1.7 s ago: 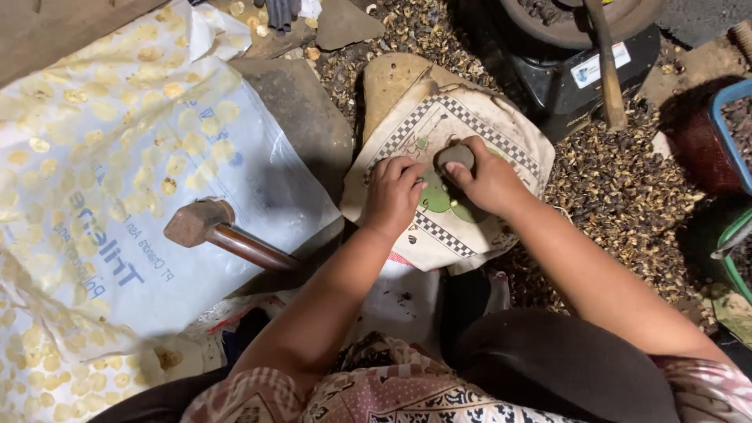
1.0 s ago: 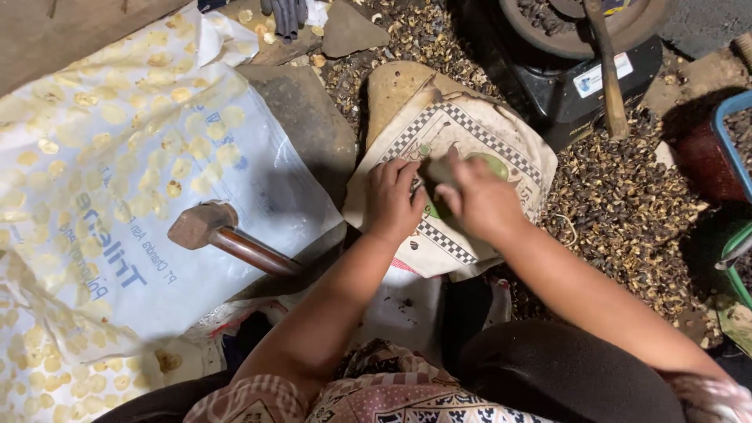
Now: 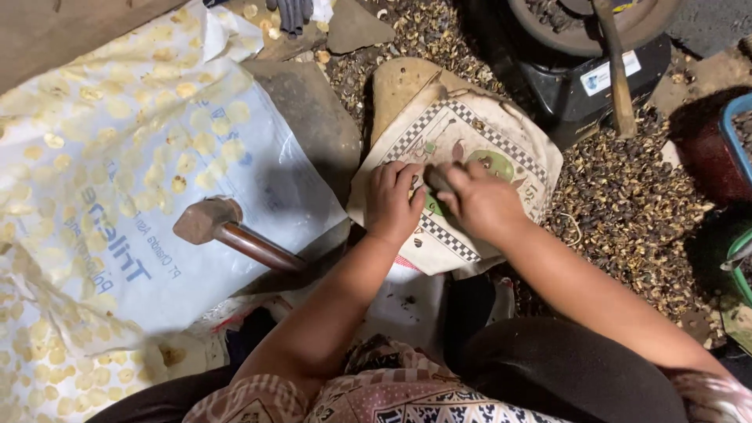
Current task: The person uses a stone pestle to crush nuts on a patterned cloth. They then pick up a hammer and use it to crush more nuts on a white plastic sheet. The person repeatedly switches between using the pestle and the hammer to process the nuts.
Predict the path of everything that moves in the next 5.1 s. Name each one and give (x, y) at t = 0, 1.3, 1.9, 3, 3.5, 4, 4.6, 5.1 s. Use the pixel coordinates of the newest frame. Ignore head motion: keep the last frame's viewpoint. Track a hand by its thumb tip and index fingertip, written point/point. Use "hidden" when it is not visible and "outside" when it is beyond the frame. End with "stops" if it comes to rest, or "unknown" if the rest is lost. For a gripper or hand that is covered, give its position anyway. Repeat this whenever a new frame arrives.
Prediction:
round grey stone pestle: (438, 180) (452, 174) (445, 177) (442, 171) (433, 179) (438, 174) (449, 165) (445, 167)
left hand: (425, 192)/(420, 170) (421, 193)/(419, 175) (419, 184)/(419, 176) (415, 189)/(414, 181) (422, 193)/(417, 172) (419, 194)/(418, 180) (407, 197)/(411, 180) (425, 193)/(419, 175)

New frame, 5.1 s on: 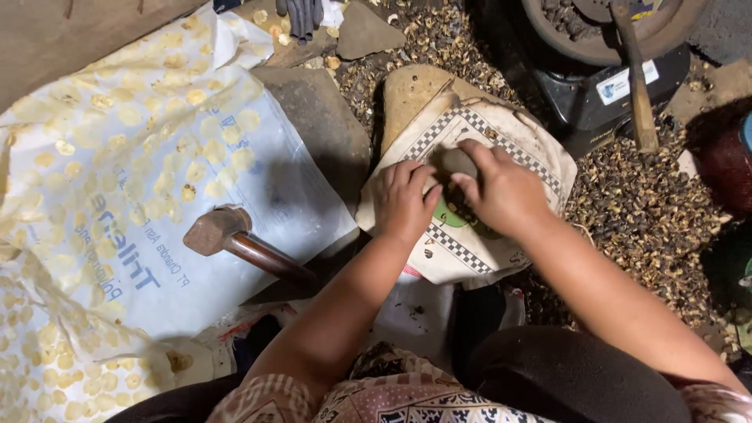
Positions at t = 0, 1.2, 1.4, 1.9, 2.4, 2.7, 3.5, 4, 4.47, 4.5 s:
round grey stone pestle: (459, 163) (456, 167) (453, 169) (434, 168) (442, 174) (443, 181) (440, 175) (425, 179) (461, 164) (467, 160)
left hand: (439, 190)/(433, 172) (423, 189)/(425, 178) (425, 192)/(423, 182) (419, 191)/(413, 168) (413, 191)/(415, 176) (423, 190)/(421, 181) (416, 188)/(415, 180) (406, 197)/(407, 188) (421, 182)/(424, 166) (426, 181)/(430, 161)
right hand: (462, 185)/(463, 151) (454, 181)/(459, 153) (453, 181)/(458, 159) (442, 187)/(443, 153) (443, 189)/(446, 165) (444, 198)/(444, 171) (441, 188)/(448, 166) (430, 194)/(430, 168) (458, 175)/(464, 151) (463, 173)/(470, 148)

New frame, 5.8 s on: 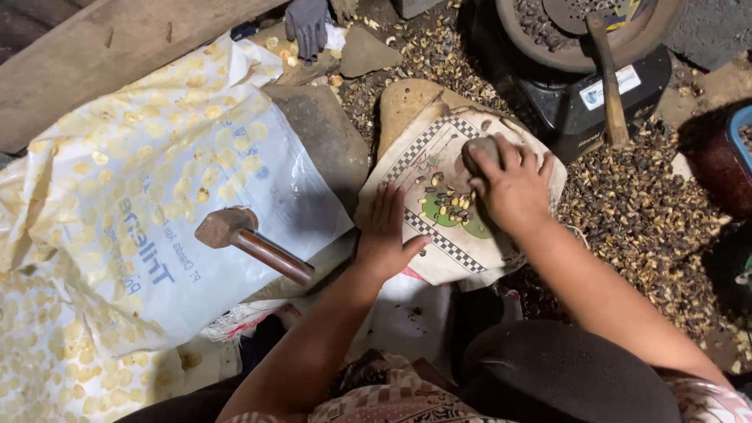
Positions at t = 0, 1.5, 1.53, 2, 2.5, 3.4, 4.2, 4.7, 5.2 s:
round grey stone pestle: (481, 154) (512, 164) stops
handful of pale yellow nut kernels: (449, 206) (449, 206) (449, 206) (449, 206) hidden hidden hidden hidden (425, 263)
left hand: (433, 239)/(403, 191) (457, 251)/(450, 240) (455, 251)/(450, 241) (441, 247)/(442, 242) (440, 237)/(446, 235) (456, 252)/(455, 245) (445, 244)/(443, 232) (449, 249)/(445, 248) (438, 240)/(440, 249)
right hand: (475, 182)/(472, 154) (460, 243)/(461, 245) (459, 244)/(460, 247) (472, 240)/(463, 239) (455, 217)/(455, 214) (460, 236)/(461, 245) (474, 230)/(466, 228) (461, 232)/(469, 244) (472, 215)/(467, 207)

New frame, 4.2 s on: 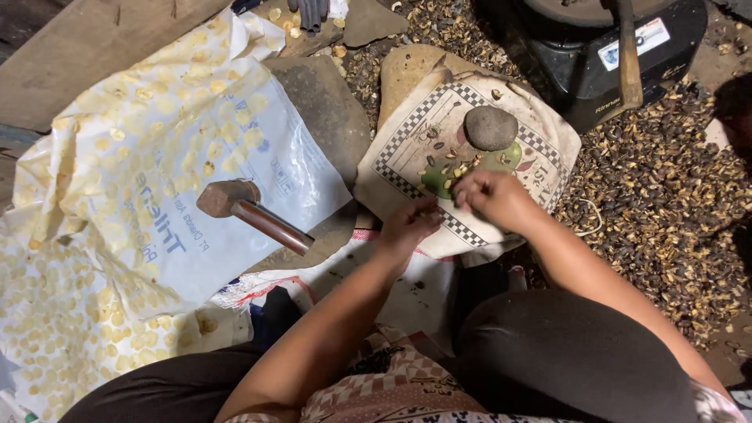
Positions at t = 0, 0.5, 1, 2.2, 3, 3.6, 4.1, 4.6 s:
handful of pale yellow nut kernels: hidden hidden (425, 237) (384, 218) (392, 224) hidden hidden (437, 193)
left hand: (439, 216)/(438, 203) (445, 220)/(442, 219) (432, 213)/(436, 221) (381, 208)/(393, 175) (395, 186)/(398, 199) (422, 187)/(425, 180) (432, 183)/(435, 180) (427, 178)/(445, 166)
right hand: (468, 199)/(460, 198) (455, 203)/(465, 214) (470, 183)/(464, 175) (469, 202)/(466, 196) (477, 174)/(477, 172) (482, 178)/(484, 175) (466, 191)/(465, 188) (486, 173)/(465, 162)

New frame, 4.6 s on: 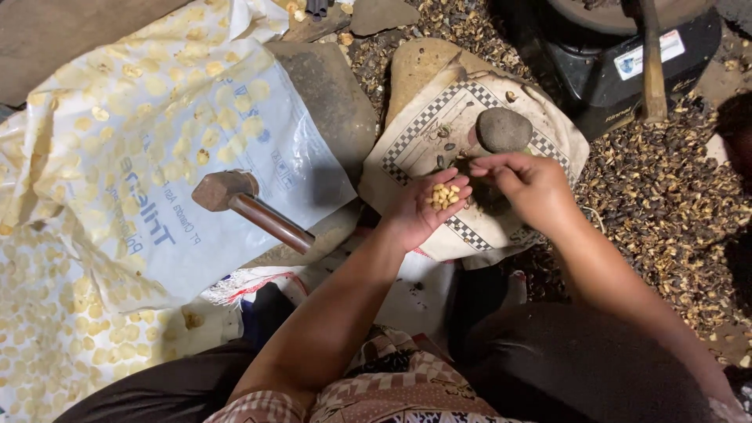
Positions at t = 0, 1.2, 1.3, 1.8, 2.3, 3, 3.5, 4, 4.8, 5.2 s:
hammer with brown handle: (244, 203) (239, 230) (234, 232) (255, 93) (286, 108) (280, 136) (280, 147) (267, 152) (265, 138) (245, 154)
handful of pale yellow nut kernels: (442, 196) (100, 211) (152, 209) hidden hidden (189, 180) stops
left hand: (433, 180)/(451, 170) (82, 189)/(100, 190) (154, 187)/(157, 180) (279, 138)/(284, 134) (218, 164)/(213, 156) (264, 147)/(241, 120) (224, 165)/(205, 151) (239, 168)/(231, 167) (211, 166)/(203, 156) (205, 162)/(202, 158)
right hand: (496, 179)/(475, 166) (237, 253)/(254, 230) (226, 255)/(249, 235) (248, 133)/(270, 132) (274, 124)/(304, 113) (265, 154)/(286, 150) (267, 161)/(296, 147) (262, 172)/(291, 159) (260, 167)/(289, 146) (238, 181)/(270, 166)

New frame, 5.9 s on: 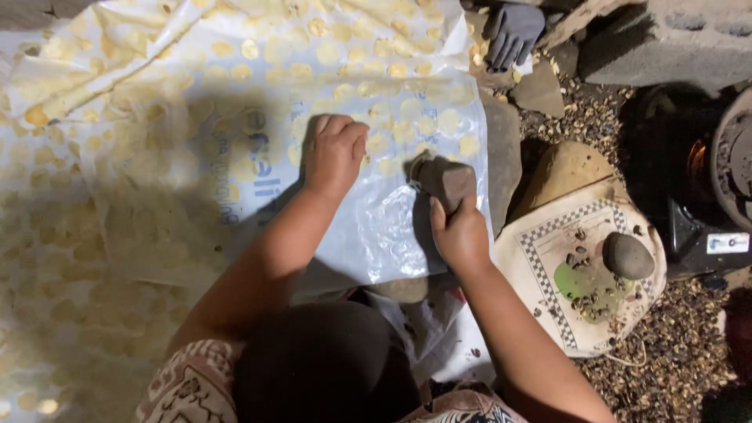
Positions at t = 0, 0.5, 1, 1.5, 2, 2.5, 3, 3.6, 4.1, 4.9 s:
hammer with brown handle: (447, 188) (471, 156) (500, 159) (457, 169) (415, 197) (409, 192) (507, 181) (415, 193) (411, 186) (402, 178)
left hand: (365, 135)/(366, 126) (360, 117)/(358, 122) (415, 172)/(412, 170) (384, 173)/(387, 162) (357, 160)/(356, 132) (354, 134)/(364, 127) (396, 182)/(403, 168) (340, 154)/(342, 150) (344, 176)/(341, 172) (337, 180)/(337, 176)
right hand: (431, 200)/(459, 200) (448, 182)/(475, 188) (474, 180)/(483, 191) (448, 190)/(454, 199) (405, 210)/(431, 207) (401, 210)/(425, 208) (472, 200)/(465, 234) (406, 214)/(433, 209) (405, 205)/(432, 205) (395, 202)/(419, 198)

